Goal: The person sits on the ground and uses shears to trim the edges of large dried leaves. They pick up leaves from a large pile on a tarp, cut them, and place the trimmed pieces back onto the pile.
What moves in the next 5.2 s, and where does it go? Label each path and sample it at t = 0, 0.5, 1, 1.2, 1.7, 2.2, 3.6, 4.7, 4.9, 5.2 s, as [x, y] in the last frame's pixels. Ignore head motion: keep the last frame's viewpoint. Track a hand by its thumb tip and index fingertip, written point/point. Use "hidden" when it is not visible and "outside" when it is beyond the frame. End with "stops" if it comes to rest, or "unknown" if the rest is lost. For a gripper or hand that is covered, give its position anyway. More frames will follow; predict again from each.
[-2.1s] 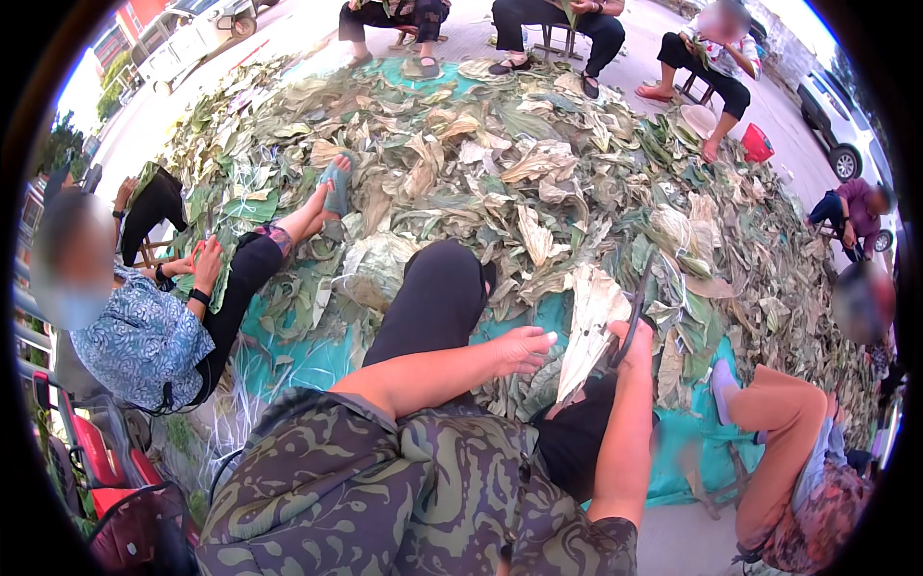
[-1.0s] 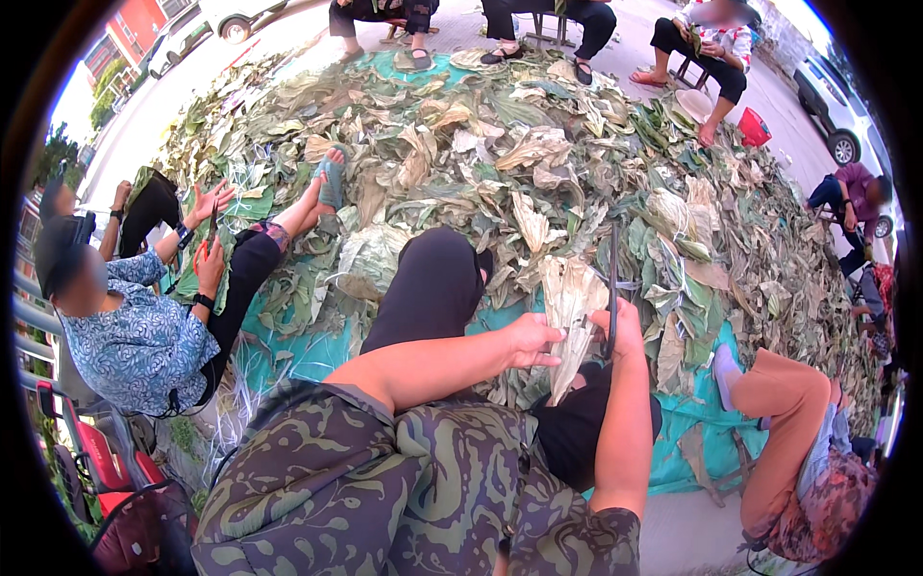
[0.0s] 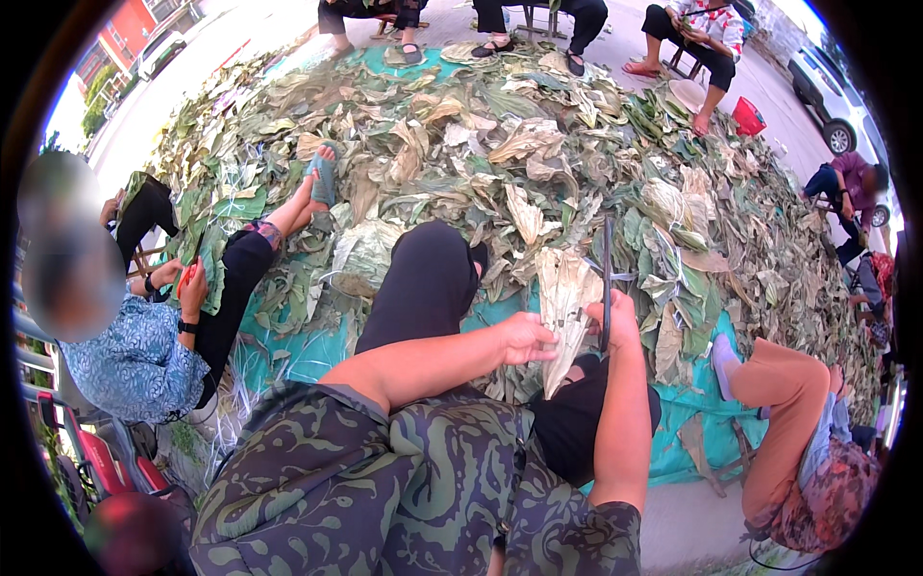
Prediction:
black metal shears: [606, 285] [606, 286] [613, 284] [613, 284] [613, 283] [616, 283] [632, 288] [626, 287] [613, 284] [607, 284]
cream dried leaf with dark spots: [567, 308] [567, 308] [573, 304] [572, 303] [574, 303] [576, 302] [587, 300] [581, 300] [572, 307] [564, 309]
left hand: [558, 334]/[562, 326] [556, 330]/[559, 324] [556, 341]/[560, 334] [562, 342]/[566, 334] [557, 339]/[561, 335] [560, 347]/[570, 340] [555, 362]/[567, 357] [558, 349]/[567, 345] [560, 328]/[568, 329] [557, 330]/[566, 327]
right hand: [586, 306]/[593, 300] [585, 305]/[592, 300] [594, 304]/[600, 298] [595, 303]/[600, 297] [594, 302]/[600, 297] [597, 301]/[605, 298] [612, 298]/[615, 296] [605, 299]/[609, 295] [595, 302]/[598, 297] [588, 304]/[591, 298]

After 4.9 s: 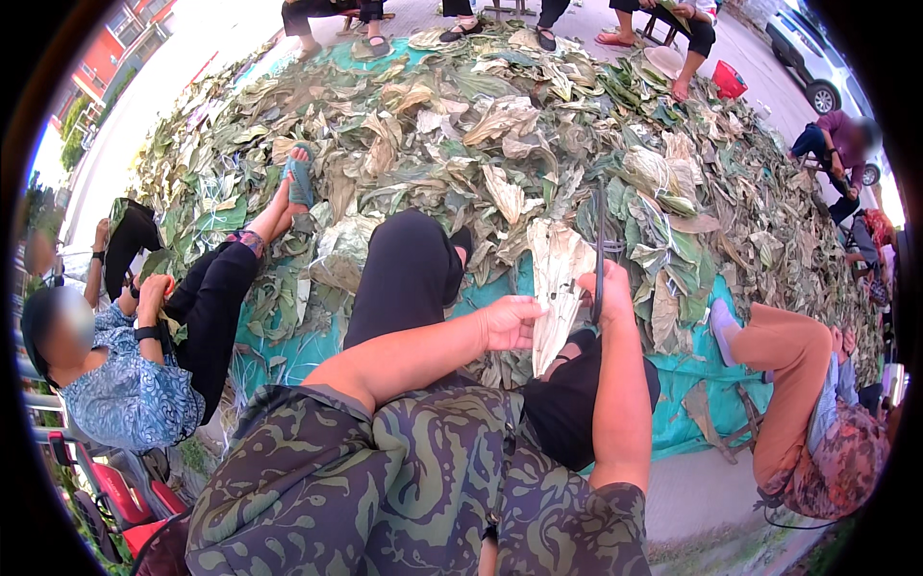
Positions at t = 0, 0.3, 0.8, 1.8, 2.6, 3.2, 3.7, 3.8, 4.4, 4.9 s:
black metal shears: [598, 256] [592, 257] [590, 255] [576, 259] [576, 249] [583, 235] [588, 226] [588, 224] [587, 228] [597, 255]
cream dried leaf with dark spots: [558, 284] [551, 287] [549, 287] [540, 295] [537, 278] [514, 251] [517, 175] [515, 168] [462, 205] [454, 202]
left hand: [547, 307]/[556, 307] [545, 309]/[554, 304] [544, 304]/[552, 299] [526, 269]/[532, 257] [535, 287]/[543, 285] [518, 269]/[524, 265] [524, 188]/[528, 183] [521, 175]/[525, 173] [465, 172]/[463, 169] [431, 228]/[428, 226]
right hand: [581, 277]/[584, 271] [574, 279]/[577, 273] [571, 278]/[577, 274] [563, 287]/[570, 280] [562, 269]/[568, 264] [573, 253]/[591, 252] [576, 240]/[592, 242] [575, 240]/[591, 242] [573, 248]/[588, 249] [584, 276]/[596, 279]

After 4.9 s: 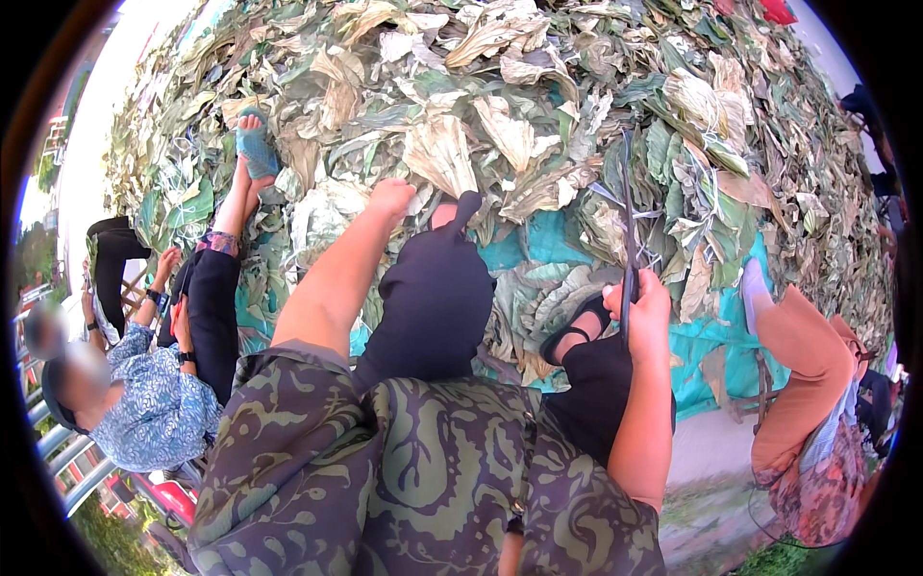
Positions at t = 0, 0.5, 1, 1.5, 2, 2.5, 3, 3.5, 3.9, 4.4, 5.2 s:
black metal shears: [630, 259] [611, 254] [602, 245] [609, 242] [667, 238] [647, 246] [667, 237] [647, 215] [639, 197] [636, 207] [661, 212]
cream dried leaf with dark spots: [440, 153] [440, 153] [489, 71] [515, 41] hidden hidden hidden hidden hidden hidden hidden
dark gray-green leaf: hidden hidden [412, 125] [473, 64] hidden hidden hidden hidden hidden [581, 144] [616, 187]
tan fan-shaped dried leaf: hidden hidden hidden hidden [551, 179] [528, 195] [554, 216] [528, 185] [518, 191] [509, 218] [539, 260]
left hand: [416, 189]/[412, 184] [401, 122]/[383, 128] [490, 113]/[478, 109] [476, 78]/[463, 69] [594, 170]/[611, 164] [616, 227]/[622, 224] [572, 160]/[575, 151] [597, 150]/[605, 183] [592, 186]/[599, 174] [581, 151]/[593, 151] [636, 203]/[639, 197]
right hand: [610, 290]/[625, 292] [588, 283]/[603, 280] [581, 275]/[595, 270] [586, 269]/[606, 264] [650, 230]/[633, 237] [622, 242]/[622, 253] [629, 237]/[641, 236] [616, 224]/[629, 227] [613, 214]/[630, 219] [602, 231]/[622, 233] [633, 233]/[654, 239]

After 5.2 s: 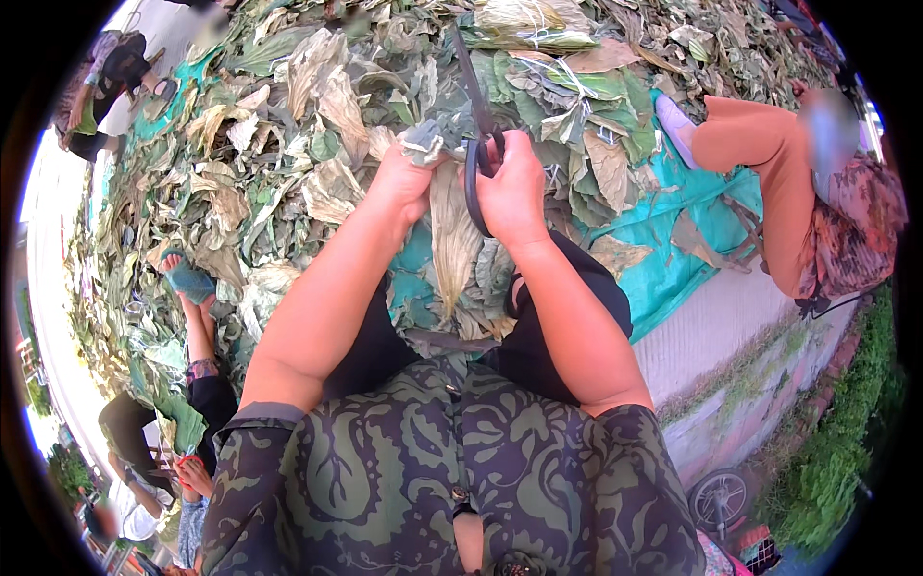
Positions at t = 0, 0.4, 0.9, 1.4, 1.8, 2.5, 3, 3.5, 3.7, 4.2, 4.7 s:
black metal shears: [480, 127] [522, 172] [522, 126] [545, 131] [514, 128] [485, 150] [496, 165] [487, 177] [481, 174] [476, 176] [455, 170]
dark gray-green leaf: [428, 135] [508, 120] hidden hidden hidden hidden hidden hidden hidden hidden hidden
tan fan-shaped dried leaf: [454, 235] [456, 142] [466, 170] [476, 199] [443, 147] [341, 201] stops
rounded pale yellowish leaf: [270, 292] [270, 292] [270, 292] [270, 292] [270, 292] [270, 292] [268, 296] [271, 319] [263, 317] [272, 303] [272, 303]
large tan-brown dried leaf: [221, 264] [221, 264] [221, 264] [221, 264] [221, 264] [221, 264] [221, 264] [221, 264] [221, 264] [226, 263] [197, 263]
left hand: [453, 136]/[458, 128] [433, 139]/[435, 124] [422, 128]/[443, 133] [448, 164]/[461, 141] [402, 133]/[396, 131] [296, 142]/[295, 135] [323, 287]/[310, 278] [322, 299]/[305, 280] [312, 286]/[296, 279] [239, 268]/[221, 277] [207, 267]/[205, 264]
right hand: [465, 162]/[492, 154] [505, 148]/[508, 150] [489, 146]/[513, 136] [494, 141]/[509, 140] [481, 131]/[488, 136] [460, 160]/[469, 162] [479, 186]/[488, 183] [473, 199]/[482, 198] [469, 197]/[479, 195] [464, 199]/[475, 197] [440, 200]/[453, 193]

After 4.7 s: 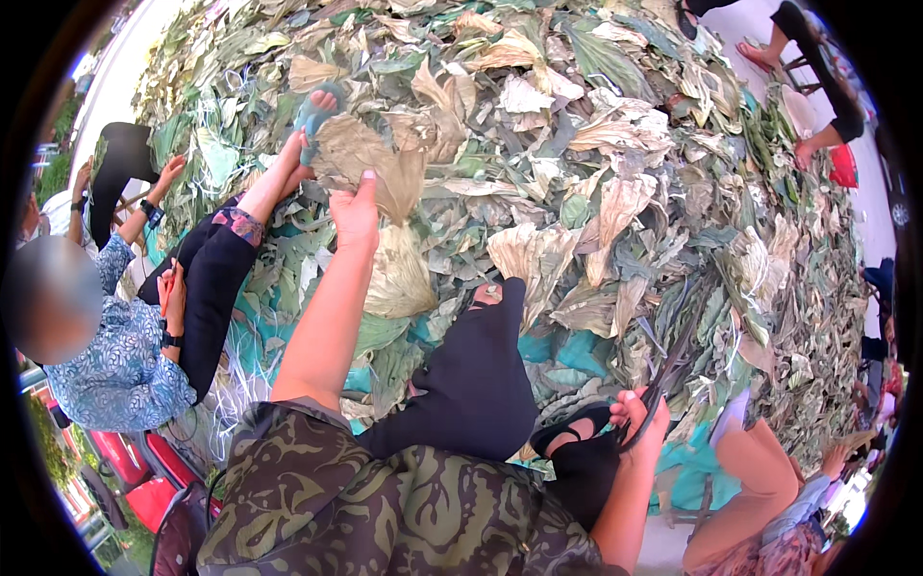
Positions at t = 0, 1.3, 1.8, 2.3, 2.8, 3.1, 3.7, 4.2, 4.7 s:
black metal shears: [656, 386] [706, 408] [709, 400] [706, 400] [712, 406] [712, 406] [711, 406] [712, 409] [693, 411]
large tan-brown dried leaf: [372, 166] [674, 381] [674, 360] [682, 363] [688, 372] [684, 376] [690, 372] [698, 371] [703, 349]
left hand: [370, 174]/[368, 165] [670, 339]/[663, 326] [668, 318]/[652, 326] [667, 319]/[662, 312] [667, 316]/[678, 310] [667, 313]/[673, 306] [659, 357]/[667, 333] [662, 356]/[671, 344] [662, 326]/[662, 316]
right hand: [629, 393]/[636, 393] [676, 402]/[698, 380] [679, 392]/[697, 366] [677, 391]/[695, 368] [682, 398]/[697, 375] [680, 398]/[696, 375] [684, 396]/[700, 375] [688, 396]/[704, 375] [673, 401]/[683, 376]

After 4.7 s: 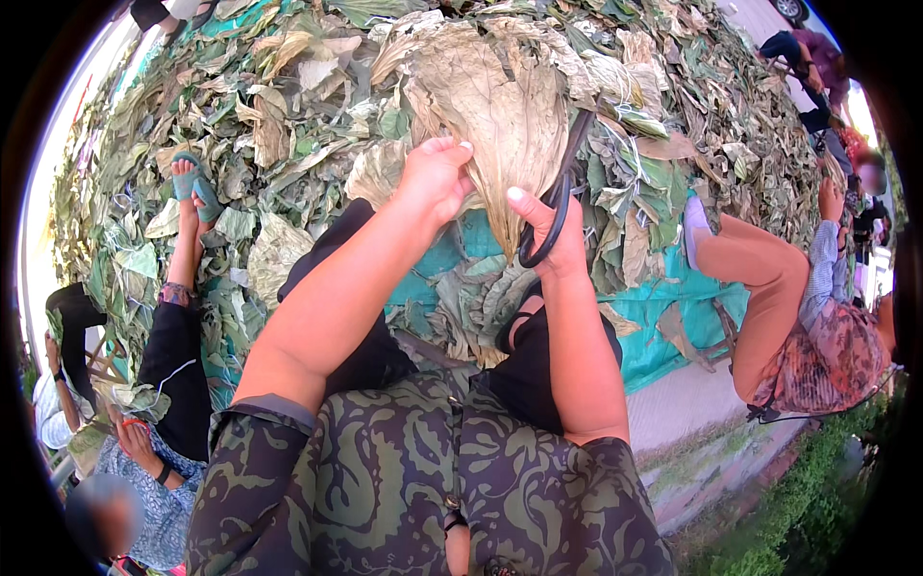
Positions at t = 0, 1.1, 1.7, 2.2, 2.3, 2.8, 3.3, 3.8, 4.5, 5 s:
black metal shears: [560, 192] [603, 188] [603, 190] [603, 191] [605, 192] [619, 198] [594, 188] [579, 189] [594, 190] [595, 188]
large tan-brown dried leaf: [498, 122] [540, 131] [528, 128] [523, 137] [523, 136] [483, 118] [490, 117] [528, 137] stops
left hand: [474, 143]/[473, 136] [492, 155]/[500, 153] [483, 141]/[490, 138] [495, 154]/[496, 142] [494, 154]/[495, 141] [473, 135]/[474, 123] [480, 141]/[482, 128] [506, 157]/[511, 151] [507, 175]/[510, 152] [488, 167]/[483, 153]
right hand: [518, 189]/[526, 168] [561, 191]/[566, 166] [563, 189]/[578, 189] [563, 191]/[577, 187] [564, 192]/[578, 187] [578, 191]/[594, 190] [561, 181]/[569, 189] [535, 195]/[547, 175] [549, 195]/[556, 166] [548, 194]/[562, 172]

